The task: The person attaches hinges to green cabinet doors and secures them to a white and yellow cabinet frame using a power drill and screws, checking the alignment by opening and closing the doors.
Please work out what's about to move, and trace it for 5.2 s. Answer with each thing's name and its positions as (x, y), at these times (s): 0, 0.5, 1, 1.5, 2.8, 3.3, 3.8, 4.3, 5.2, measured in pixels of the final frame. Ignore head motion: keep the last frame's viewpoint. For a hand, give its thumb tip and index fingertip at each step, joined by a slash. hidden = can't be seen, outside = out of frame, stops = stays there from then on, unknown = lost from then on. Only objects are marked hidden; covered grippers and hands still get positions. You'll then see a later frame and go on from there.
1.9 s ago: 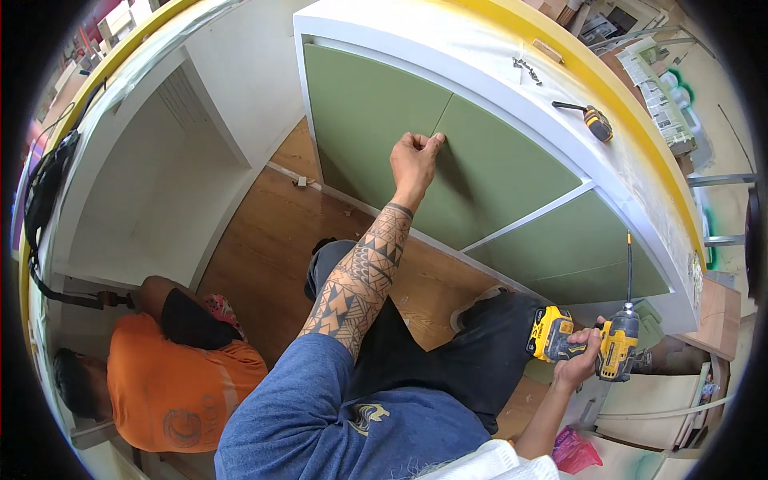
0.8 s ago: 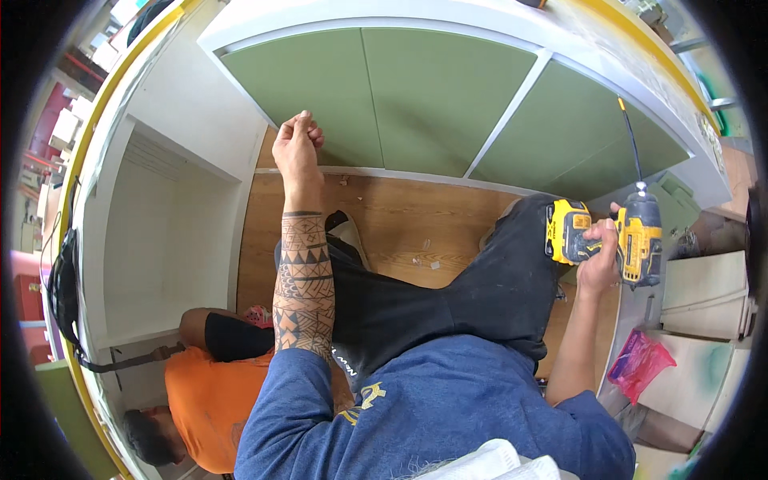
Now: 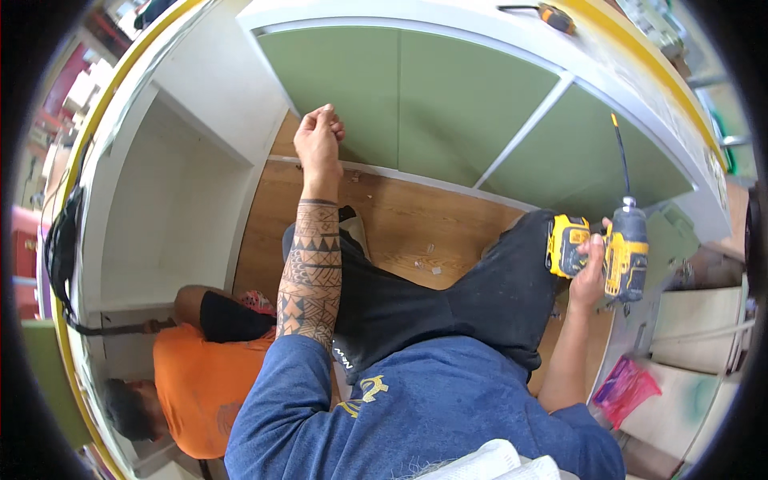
yellow and black cordless drill: (607, 252) (615, 246) (620, 239) (618, 249) (598, 250) (570, 227) (548, 261) (588, 323) (564, 303)
green cabinet door: (342, 88) (342, 88) (342, 88) (342, 88) (337, 119) (286, 139) (243, 111) stops
green cabinet door: (466, 106) (466, 106) (466, 106) (466, 106) (466, 106) (466, 106) (466, 106) (455, 125) (523, 158)
left hand: (329, 101)/(329, 106) (431, 150)/(431, 148) (453, 196)/(441, 183) (424, 141)/(417, 123) (369, 85)/(344, 70) (230, 143)/(222, 123) (246, 117)/(226, 96) (408, 89)/(392, 82) (540, 219)/(516, 199)
right hand: (598, 234)/(602, 218) (607, 228)/(612, 211) (611, 221)/(619, 204) (614, 232)/(621, 218) (590, 235)/(581, 236) (558, 221)/(554, 199) (535, 260)/(524, 239) (585, 327)/(579, 300) (557, 320)/(540, 287)

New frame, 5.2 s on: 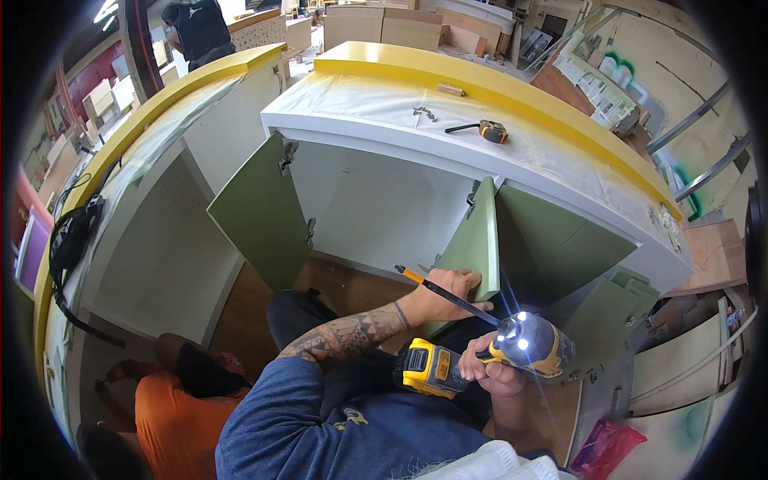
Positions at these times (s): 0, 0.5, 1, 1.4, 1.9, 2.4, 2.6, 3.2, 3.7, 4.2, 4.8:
yellow and black cordless drill: (498, 353) (434, 319) (404, 299) (402, 302) (408, 295) (394, 293) (388, 290) (384, 290) (380, 289) (373, 283) (371, 282)
small metal screws: hidden hidden hidden (436, 117) (319, 136) (333, 251) (337, 252) (344, 260) (342, 259) (338, 257) hidden
left hand: (485, 297)/(465, 282) (432, 124)/(439, 107) (430, 114)/(432, 116) (431, 111)/(433, 110) (313, 135)/(320, 132) (328, 248)/(331, 246) (332, 251)/(334, 250) (338, 257)/(341, 257) (340, 258)/(341, 258) (344, 254)/(340, 256) (338, 252)/(335, 252)
right hand: (494, 367)/(476, 342) (417, 319)/(415, 310) (393, 296)/(390, 291) (391, 297)/(389, 291) (402, 290)/(396, 284) (391, 283)/(387, 278) (384, 280)/(378, 276) (380, 281)/(374, 280) (376, 280)/(371, 281) (368, 274)/(364, 275) (365, 273)/(361, 274)

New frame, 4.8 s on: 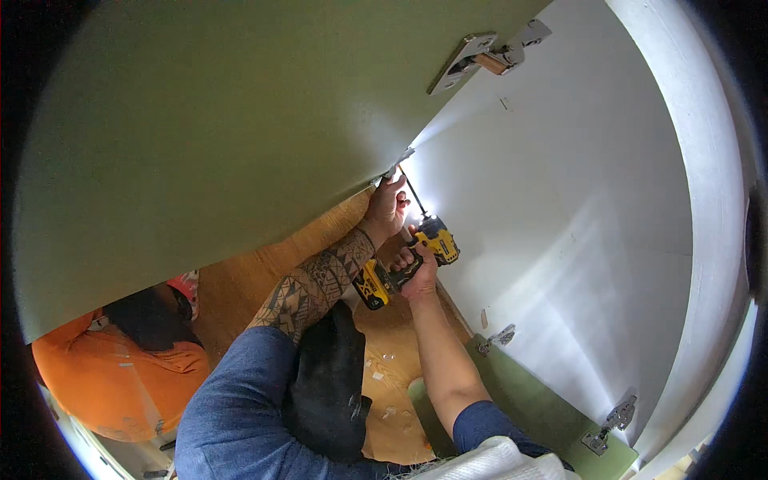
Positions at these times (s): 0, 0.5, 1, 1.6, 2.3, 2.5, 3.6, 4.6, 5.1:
yellow and black cordless drill: (416, 254) (415, 251) (414, 248) (415, 245) (420, 279) (423, 282) (420, 270) (421, 252) (416, 250)
small metal screws: hidden hidden hidden hidden (376, 181) (380, 182) (389, 157) hidden hidden
left hand: (404, 171)/(398, 160) (402, 173)/(399, 163) (352, 229)/(358, 223) (356, 213)/(366, 211) (372, 179)/(376, 178) (376, 177)/(379, 174) (402, 171)/(399, 158) (411, 198)/(390, 168) (363, 226)/(366, 217)
right hand: (418, 239)/(411, 224) (413, 237)/(408, 235) (413, 232)/(409, 232) (414, 229)/(408, 227) (423, 268)/(411, 260) (424, 272)/(413, 262) (422, 259)/(413, 250) (417, 238)/(412, 234) (412, 237)/(409, 232)

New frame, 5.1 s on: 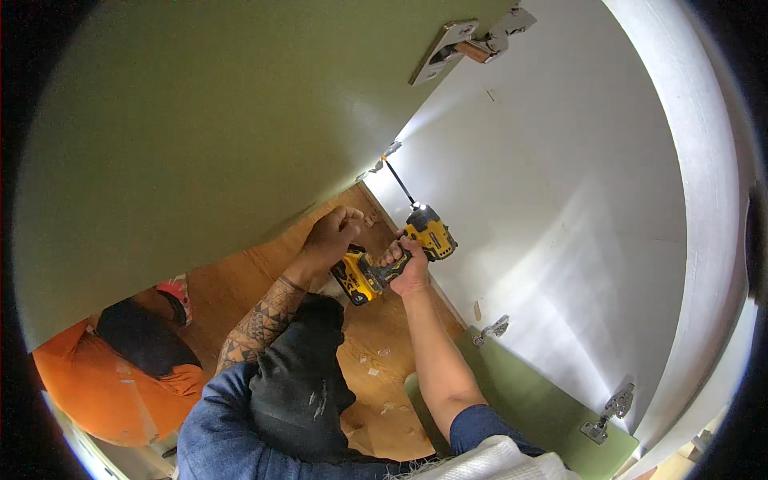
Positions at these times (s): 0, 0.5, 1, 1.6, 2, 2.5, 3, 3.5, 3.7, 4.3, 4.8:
yellow and black cordless drill: (407, 248) (409, 249) (437, 288) (448, 306) (458, 307) (456, 301) (447, 283) (453, 272) (455, 272) (459, 269) (458, 265)
small metal screws: hidden hidden hidden (419, 174) (424, 143) (421, 136) (391, 129) (404, 125) hidden hidden hidden
left hand: (353, 224)/(356, 216) (351, 221)/(357, 208) (368, 203)/(365, 202) (410, 156)/(417, 165) (422, 135)/(423, 131) (420, 119)/(425, 127) (392, 117)/(399, 114) (411, 126)/(407, 141) (412, 129)/(409, 142) (430, 207)/(428, 180) (431, 193)/(428, 179)
right hand: (403, 235)/(399, 231) (408, 235)/(402, 231) (442, 274)/(432, 263) (454, 295)/(442, 280) (459, 297)/(446, 281) (456, 291)/(443, 276) (443, 276)/(430, 262) (448, 260)/(435, 247) (451, 261)/(439, 249) (451, 255)/(443, 248) (450, 250)/(441, 243)

